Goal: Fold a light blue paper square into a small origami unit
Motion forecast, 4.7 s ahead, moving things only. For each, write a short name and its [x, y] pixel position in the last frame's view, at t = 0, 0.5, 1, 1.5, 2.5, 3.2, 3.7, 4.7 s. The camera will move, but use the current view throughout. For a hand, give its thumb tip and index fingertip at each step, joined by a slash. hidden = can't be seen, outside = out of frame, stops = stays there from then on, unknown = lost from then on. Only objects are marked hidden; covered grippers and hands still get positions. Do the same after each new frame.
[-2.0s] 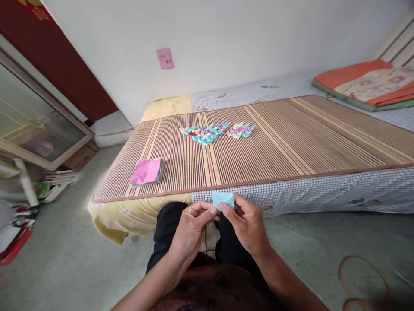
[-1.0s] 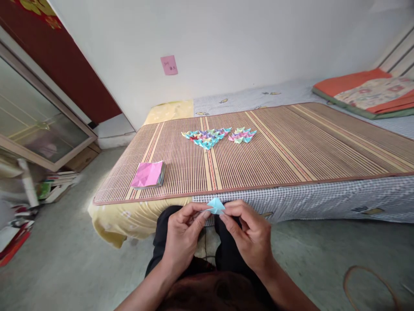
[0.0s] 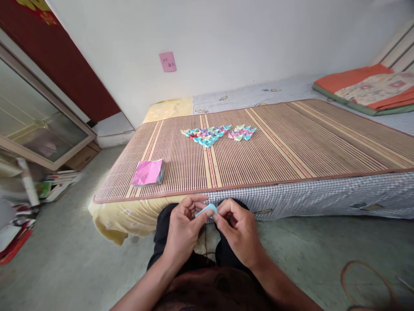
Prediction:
light blue origami paper: [208, 210] [212, 216] [212, 221] [216, 232] [219, 225] [209, 210] [209, 214] [211, 216]
left hand: [215, 208]/[208, 199] [215, 209]/[210, 212] [216, 211]/[214, 213] [223, 219]/[214, 226] [217, 215]/[211, 226] [206, 205]/[203, 217] [205, 205]/[203, 217] [209, 207]/[206, 220]
right hand: [214, 213]/[221, 223] [219, 212]/[221, 221] [217, 213]/[224, 223] [218, 219]/[227, 228] [214, 222]/[224, 237] [207, 222]/[208, 233] [213, 209]/[217, 223] [214, 212]/[217, 217]

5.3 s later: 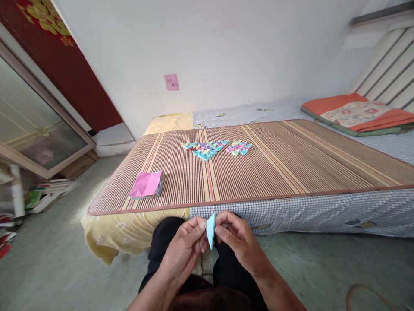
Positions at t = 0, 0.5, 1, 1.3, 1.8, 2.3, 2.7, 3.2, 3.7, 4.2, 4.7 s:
left hand: [209, 220]/[208, 234] [210, 220]/[210, 232] [218, 230]/[215, 221] [211, 227]/[204, 224] [210, 228]/[204, 229] [211, 229]/[206, 229] [211, 228]/[208, 234] [212, 225]/[208, 226] [214, 228]/[212, 238] [219, 233]/[211, 235] [217, 233]/[206, 230]
right hand: [214, 229]/[217, 233] [216, 228]/[213, 223] [222, 223]/[211, 220] [219, 225]/[209, 222] [213, 229]/[209, 229] [217, 228]/[214, 231] [215, 226]/[218, 235] [216, 225]/[219, 232] [211, 227]/[214, 235] [216, 220]/[217, 229] [213, 223]/[215, 227]

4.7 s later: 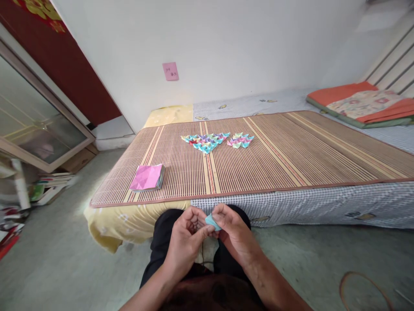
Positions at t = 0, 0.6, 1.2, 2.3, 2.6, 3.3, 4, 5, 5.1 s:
left hand: [218, 225]/[207, 222] [210, 216]/[203, 223] [209, 219]/[205, 224] [214, 220]/[209, 232] [212, 219]/[206, 233] [209, 222]/[207, 222] [209, 222]/[208, 231] [207, 216]/[213, 213] [207, 214]/[214, 214]
right hand: [213, 215]/[216, 219] [211, 217]/[209, 227] [215, 218]/[215, 228] [213, 220]/[220, 233] [213, 219]/[212, 228] [216, 218]/[211, 220] [216, 222]/[214, 226] [223, 221]/[219, 224] [222, 221]/[217, 222]

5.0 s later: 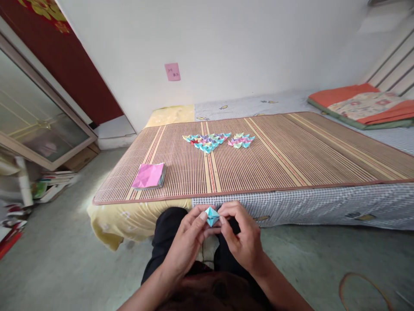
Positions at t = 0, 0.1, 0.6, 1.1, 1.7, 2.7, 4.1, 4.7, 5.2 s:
left hand: [209, 212]/[215, 210] [208, 211]/[215, 211] [209, 209]/[214, 212] [211, 211]/[217, 212] [208, 214]/[213, 210] [210, 213]/[216, 213] [200, 209]/[206, 207] [196, 207]/[209, 206] [205, 211]/[214, 206]
right hand: [224, 217]/[220, 220] [223, 217]/[218, 218] [217, 217]/[211, 218] [216, 217]/[211, 217] [219, 215]/[213, 216] [213, 217]/[210, 223] [202, 225]/[201, 230] [218, 222]/[211, 226] [213, 222]/[206, 219]

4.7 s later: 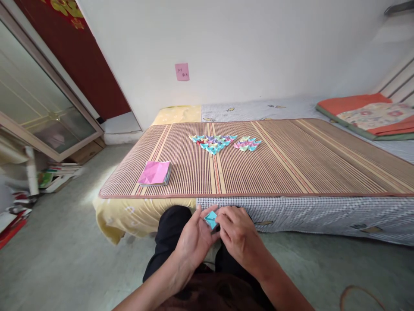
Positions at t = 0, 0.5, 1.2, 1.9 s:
left hand: [202, 206]/[216, 206] [211, 210]/[221, 206] [213, 213]/[218, 207] [208, 211]/[212, 202]
right hand: [225, 222]/[217, 226] [219, 222]/[213, 218] [220, 223]/[213, 221] [224, 218]/[222, 224]

